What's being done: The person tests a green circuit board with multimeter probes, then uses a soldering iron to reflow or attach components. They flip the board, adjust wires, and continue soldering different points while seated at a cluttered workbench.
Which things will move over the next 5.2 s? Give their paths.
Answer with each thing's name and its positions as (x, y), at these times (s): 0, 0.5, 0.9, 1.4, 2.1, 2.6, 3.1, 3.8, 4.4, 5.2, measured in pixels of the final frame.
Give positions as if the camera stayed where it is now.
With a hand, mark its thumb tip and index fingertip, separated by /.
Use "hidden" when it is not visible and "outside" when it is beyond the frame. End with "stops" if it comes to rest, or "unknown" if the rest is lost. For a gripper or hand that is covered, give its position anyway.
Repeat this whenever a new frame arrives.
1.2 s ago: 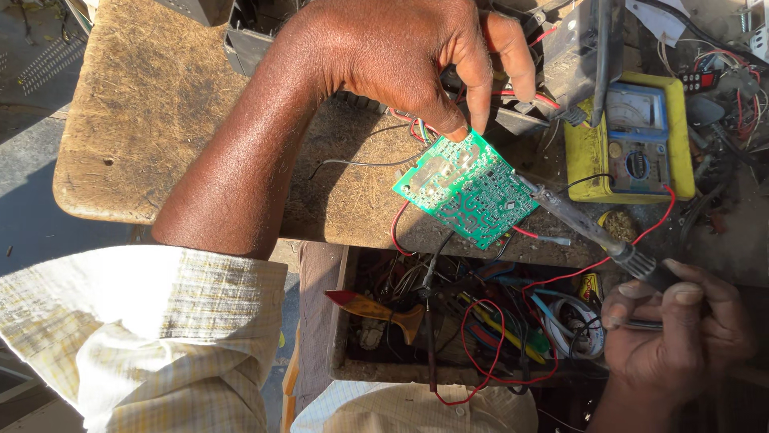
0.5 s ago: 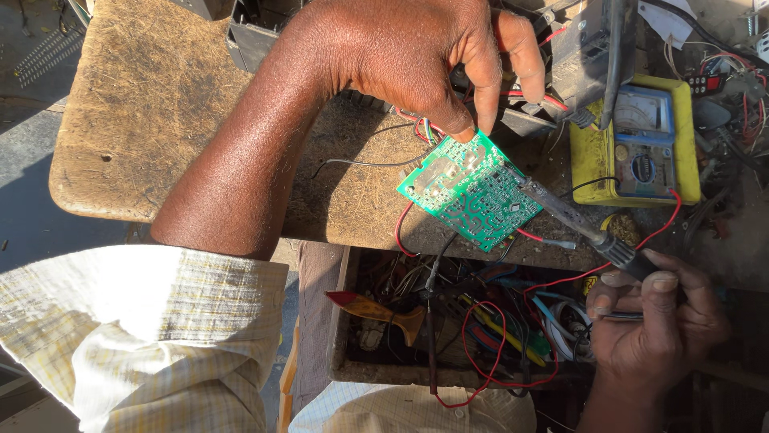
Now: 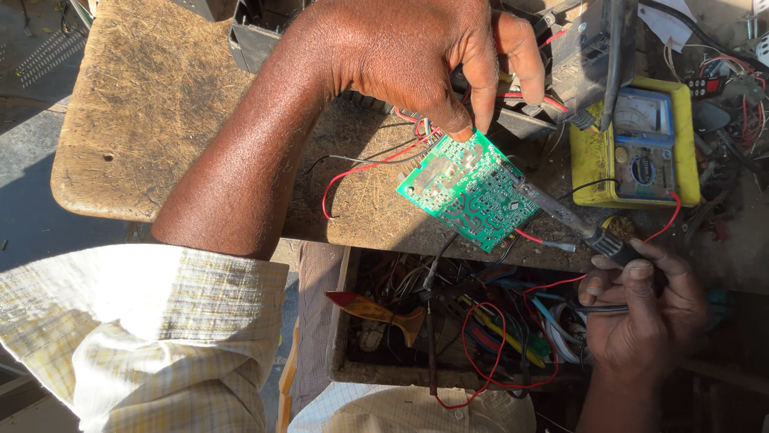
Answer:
soldering iron: (588, 232) (586, 232) (586, 232) (612, 241) (606, 261) (582, 255) (576, 250) (570, 257) (557, 263) (560, 264)
thin metal tweezers: (606, 309) (602, 309) (604, 309) (630, 317) (632, 327) (610, 322) (603, 318) (588, 321) hidden hidden
left hand: (453, 144)/(483, 136) (454, 144)/(482, 134) (454, 143)/(482, 133) (452, 143)/(482, 133) (460, 141)/(486, 130) (461, 145)/(482, 132) stops
right hand: (637, 267)/(635, 261) (635, 266)/(631, 260) (638, 266)/(632, 264) (672, 283)/(656, 276) (666, 301)/(654, 288) (641, 292)/(624, 288) (631, 284)/(620, 280) (614, 294)/(614, 287) (593, 304)/(604, 292) (600, 305)/(608, 289)

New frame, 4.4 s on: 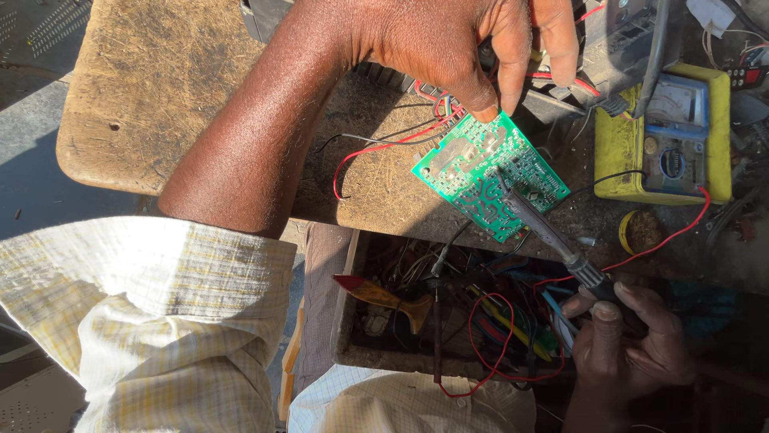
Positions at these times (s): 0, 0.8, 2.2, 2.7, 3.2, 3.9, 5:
soldering iron: (572, 257) (575, 258) outside hidden hidden hidden outside
left hand: (487, 126)/(506, 112) (485, 129)/(510, 117) (470, 131)/(501, 127) (488, 129)/(510, 116) (491, 129)/(515, 113) (492, 126)/(517, 110) (500, 107)/(522, 94)
right hand: (607, 301)/(619, 288) (614, 302)/(624, 286) outside unknown

